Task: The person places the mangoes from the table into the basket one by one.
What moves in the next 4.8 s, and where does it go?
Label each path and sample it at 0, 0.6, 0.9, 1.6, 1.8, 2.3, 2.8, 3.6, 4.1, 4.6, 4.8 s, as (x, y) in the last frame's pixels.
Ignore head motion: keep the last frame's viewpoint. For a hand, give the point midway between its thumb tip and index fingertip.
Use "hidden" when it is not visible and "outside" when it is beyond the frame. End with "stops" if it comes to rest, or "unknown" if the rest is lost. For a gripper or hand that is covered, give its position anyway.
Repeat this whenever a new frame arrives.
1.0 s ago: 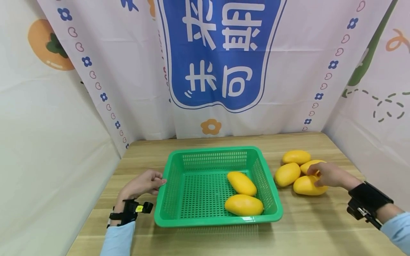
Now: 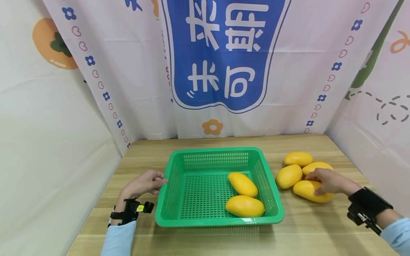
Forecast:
yellow mango: (313, 191) (313, 191) (314, 192) (315, 193) (316, 191) (309, 183) (298, 176) (289, 169) (279, 166) (269, 163) (265, 163)
right hand: (303, 188) (303, 188) (303, 188) (304, 188) (306, 186) (299, 179) (290, 170) (281, 163) (272, 160) (261, 158) (257, 158)

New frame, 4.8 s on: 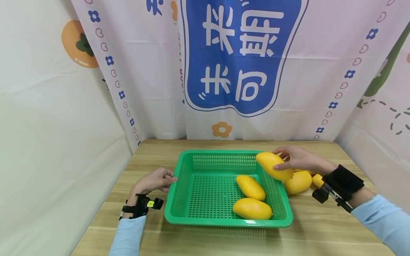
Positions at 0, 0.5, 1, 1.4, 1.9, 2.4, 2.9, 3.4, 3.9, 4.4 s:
yellow mango: (274, 166) (267, 164) (260, 162) (255, 161) (252, 163) (251, 166) (250, 170) (248, 172) stops
right hand: (267, 161) (259, 159) (252, 157) (246, 158) (243, 160) (241, 163) (239, 167) (237, 168) stops

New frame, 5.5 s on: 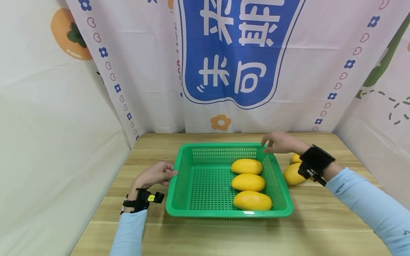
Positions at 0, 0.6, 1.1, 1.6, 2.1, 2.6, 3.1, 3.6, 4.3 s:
right hand: (257, 150) (274, 155) (280, 159) (286, 164) (290, 168) (288, 171) (285, 174) (282, 176) (281, 174)

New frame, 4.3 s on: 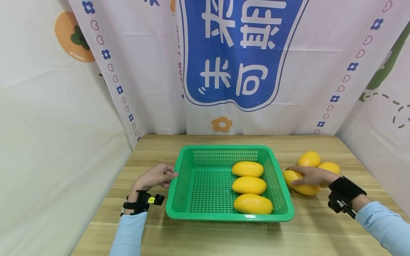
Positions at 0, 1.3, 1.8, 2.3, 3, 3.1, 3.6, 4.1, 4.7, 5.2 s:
yellow mango: (301, 182) (300, 176) (301, 174) (298, 173) (287, 170) (286, 169) (277, 172) (267, 173) (254, 175) (246, 177)
right hand: (282, 177) (287, 170) (287, 167) (284, 166) (274, 165) (272, 165) (263, 168) (254, 168) (239, 171) (232, 173)

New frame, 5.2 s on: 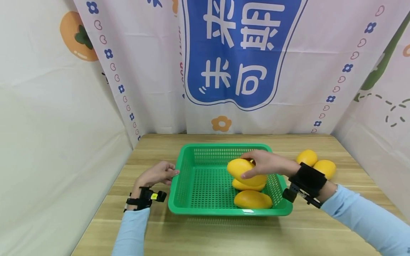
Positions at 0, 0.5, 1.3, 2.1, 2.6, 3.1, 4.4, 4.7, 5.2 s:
yellow mango: (247, 173) (237, 174) (227, 177) (222, 186) (218, 192) (215, 195) stops
right hand: (233, 170) (223, 172) (215, 175) (209, 182) (206, 186) (202, 189) (203, 198) (203, 196) (207, 191)

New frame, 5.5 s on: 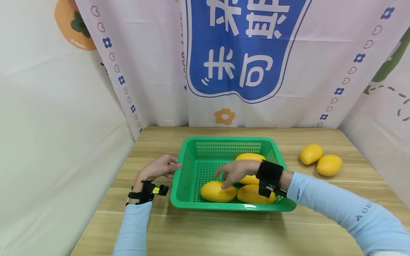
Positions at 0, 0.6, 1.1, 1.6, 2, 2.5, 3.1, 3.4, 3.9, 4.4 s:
right hand: (212, 182) (236, 162) (255, 156) (271, 152) (280, 151) (294, 150) (308, 149) (314, 149) (321, 151) (323, 156)

